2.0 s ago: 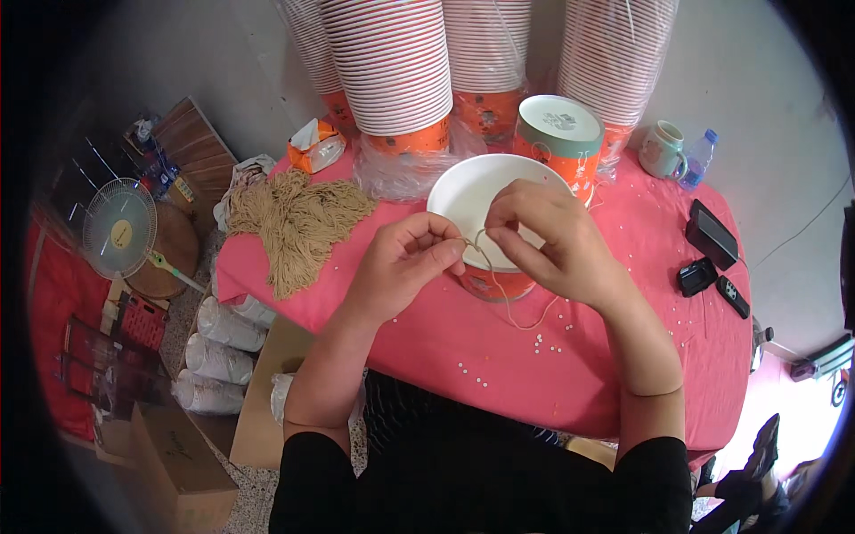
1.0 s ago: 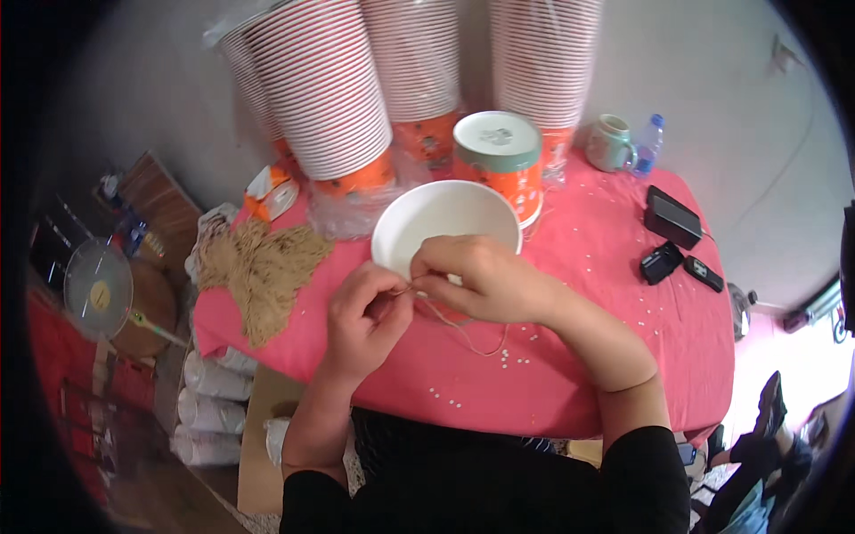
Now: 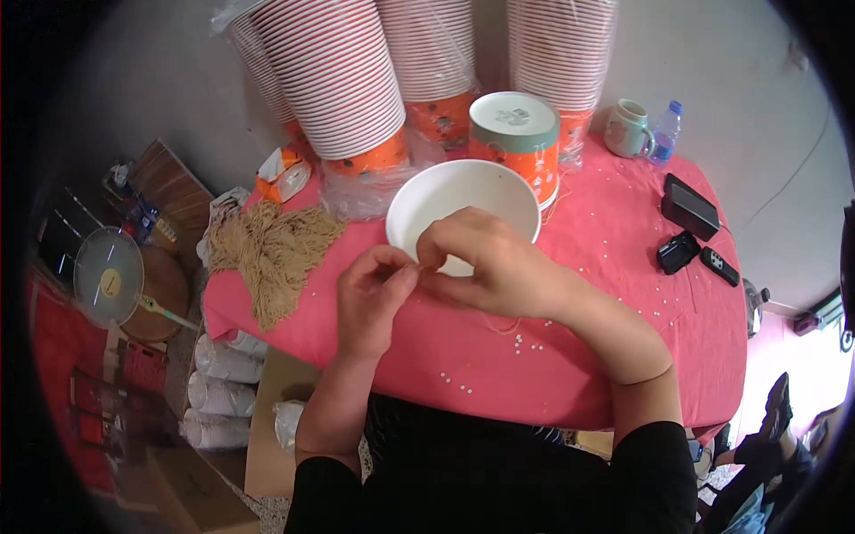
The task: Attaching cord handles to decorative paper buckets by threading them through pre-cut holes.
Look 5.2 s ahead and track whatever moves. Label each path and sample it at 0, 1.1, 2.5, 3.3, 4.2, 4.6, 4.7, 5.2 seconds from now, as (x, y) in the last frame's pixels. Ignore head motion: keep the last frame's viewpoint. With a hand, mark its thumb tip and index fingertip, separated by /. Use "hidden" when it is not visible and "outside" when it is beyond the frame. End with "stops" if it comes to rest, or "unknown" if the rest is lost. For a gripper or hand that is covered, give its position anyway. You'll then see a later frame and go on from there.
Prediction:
tan twine cord: (492, 327) (482, 301) (493, 309) (498, 307) (466, 279) (441, 283) (439, 275) (478, 208)
left hand: (410, 266)/(410, 262) (404, 267)/(418, 262) (420, 272)/(420, 259) (421, 264)/(419, 258) (426, 259)/(425, 250) (424, 261)/(421, 256) (426, 263)/(420, 258) (418, 271)/(412, 267)
right hand: (436, 280)/(437, 263) (441, 264)/(436, 260) (449, 261)/(450, 256) (460, 246)/(459, 238) (463, 239)/(467, 231) (459, 257)/(455, 248) (466, 256)/(459, 247) (512, 195)/(522, 191)

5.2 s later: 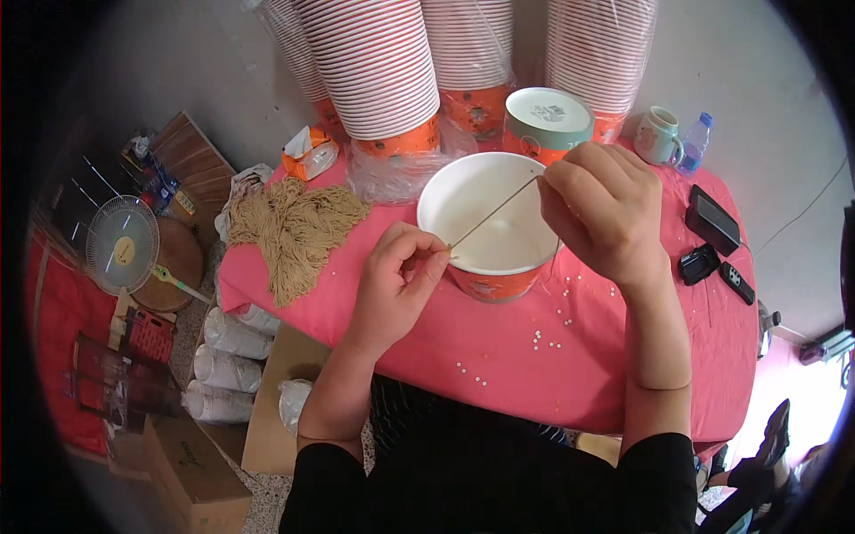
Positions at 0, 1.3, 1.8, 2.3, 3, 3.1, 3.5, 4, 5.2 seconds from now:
orange paper bucket with white inside: (490, 226) (490, 226) (492, 223) (459, 235) (453, 215) (453, 215) (453, 215) (453, 215) (488, 203)
tan twine cord: (513, 198) (516, 195) (519, 193) (505, 172) (495, 185) (512, 223) (511, 215) (492, 208) (508, 175)
left hand: (446, 257)/(440, 252) (434, 252)/(435, 243) (455, 255)/(444, 235) (422, 176)/(429, 149) (494, 266)/(509, 228) (493, 285)/(506, 258) (435, 334)/(442, 325) (444, 293)/(443, 285) (443, 299)/(458, 284)
right hand: (549, 188)/(561, 184) (559, 178)/(575, 178) (550, 184)/(567, 178) (551, 184)/(558, 175) (514, 205)/(508, 191) (520, 196)/(515, 184) (535, 162)/(532, 154) (525, 209)/(514, 174) (500, 274)/(508, 268)

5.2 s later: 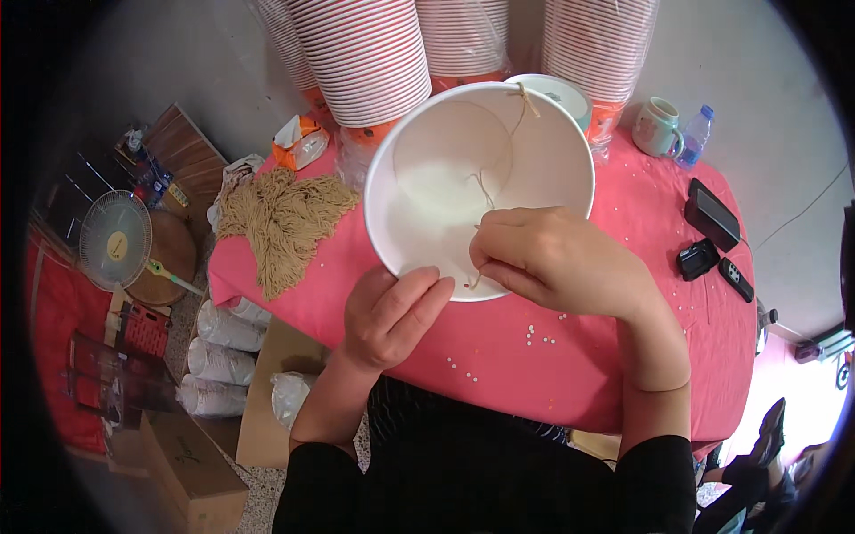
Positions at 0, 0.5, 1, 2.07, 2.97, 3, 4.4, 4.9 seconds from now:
orange paper bucket with white inside: (478, 192) (481, 199) (488, 199) (502, 216) (492, 220) stops
tan twine cord: (500, 163) (506, 180) (514, 179) (521, 185) (499, 229) (498, 224) (454, 236) (462, 240)
left hand: (431, 293)/(446, 279) (436, 305)/(451, 289) (439, 307)/(454, 291) (446, 290)/(435, 277) (386, 242)/(399, 237) (391, 239)/(405, 231) (429, 232)/(445, 232) (440, 242)/(457, 242)
right hand: (491, 268)/(499, 261) (491, 275)/(497, 269) (491, 278)/(497, 271) (487, 272)/(486, 268) (532, 210)/(526, 201) (530, 209)/(526, 199) (482, 252)/(470, 234) (488, 255)/(481, 236)

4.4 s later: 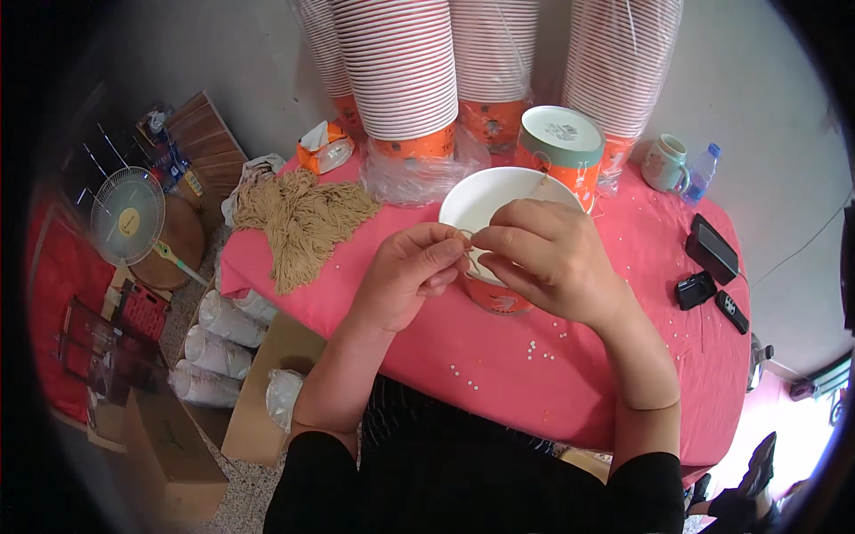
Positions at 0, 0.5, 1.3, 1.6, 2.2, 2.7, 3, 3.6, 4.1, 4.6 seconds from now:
tan twine cord: (472, 246) (479, 250) (483, 264) (482, 265) (478, 265) (493, 281) (480, 267) (465, 263) (478, 256) (479, 255)
left hand: (449, 241)/(463, 243) (458, 250)/(473, 252) (466, 268)/(474, 262) (470, 273)/(473, 264) (470, 275)/(466, 264) (481, 287)/(481, 278) (461, 264)/(460, 258) (444, 250)/(455, 257) (456, 257)/(465, 252) (466, 262)/(467, 254)
right hand: (496, 263)/(488, 244) (501, 265)/(497, 247) (498, 261)/(497, 250) (494, 264)/(497, 254) (489, 269)/(493, 270) (498, 291)/(505, 285) (484, 279)/(489, 260) (478, 271)/(475, 255) (486, 262)/(491, 248) (492, 265)/(496, 250)

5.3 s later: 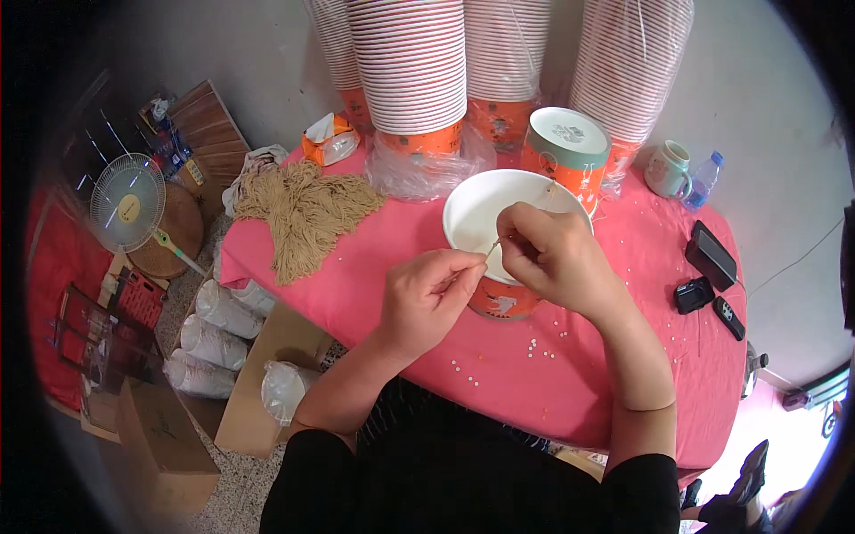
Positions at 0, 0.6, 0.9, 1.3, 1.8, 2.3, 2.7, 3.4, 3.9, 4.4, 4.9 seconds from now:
orange paper bucket with white inside: (514, 243) (514, 243) (514, 243) (514, 243) (514, 243) (515, 238) (508, 236) (572, 131) (615, 107) (589, 120) (557, 125)
tan twine cord: (493, 247) (491, 261) (488, 250) (540, 224) (549, 221) (558, 230) (507, 235) hidden hidden hidden hidden
left hand: (474, 266)/(474, 261) (490, 260)/(486, 252) (474, 262)/(472, 256) (468, 278)/(466, 275) (470, 282)/(470, 273) (472, 286)/(468, 274) (450, 242)/(439, 231) (463, 204)/(469, 200) (490, 235)/(490, 225) (490, 242)/(492, 236) (490, 244)/(493, 236)
right hand: (510, 248)/(514, 234) (510, 256)/(516, 247) (518, 256)/(515, 241) (591, 197)/(597, 188) (593, 199)/(603, 188) (613, 204)/(619, 198) (614, 275)/(610, 249) (656, 140)/(643, 141) (700, 134)/(667, 130) (677, 136)/(654, 137) (632, 145)/(632, 134)

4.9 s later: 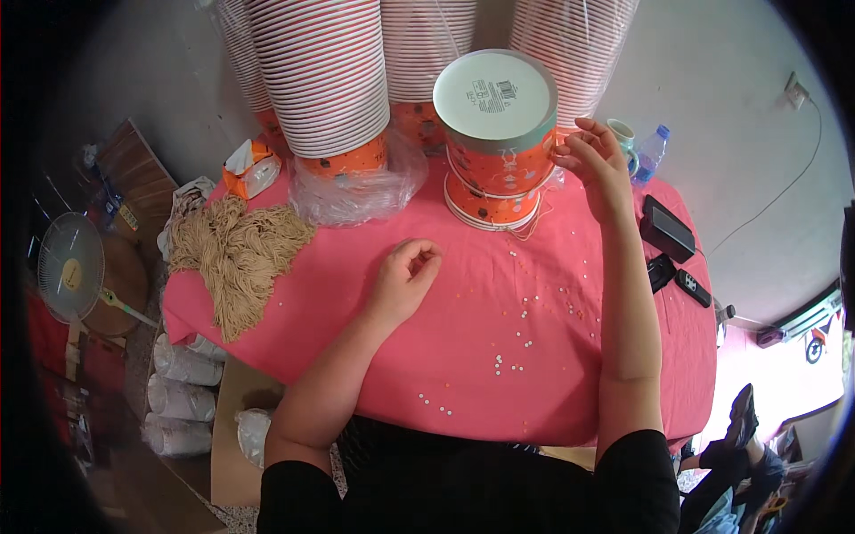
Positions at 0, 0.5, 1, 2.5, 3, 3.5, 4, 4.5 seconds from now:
orange paper bucket with white inside: (496, 123) (513, 125) (511, 125) (494, 158) (501, 161) (510, 156) (510, 161) (508, 164)
left hand: (436, 260)/(438, 250) (440, 263)/(442, 255) (441, 263)/(443, 256) (450, 264)/(451, 246) (475, 258)/(478, 224) (471, 251)/(468, 216) stops
right hand: (580, 135)/(578, 121) (554, 161)/(550, 146) (550, 165)/(547, 161) (527, 160)/(526, 135) (546, 145)/(545, 138) (562, 141)/(559, 134) (558, 149)/(553, 136) (554, 159)/(549, 139)

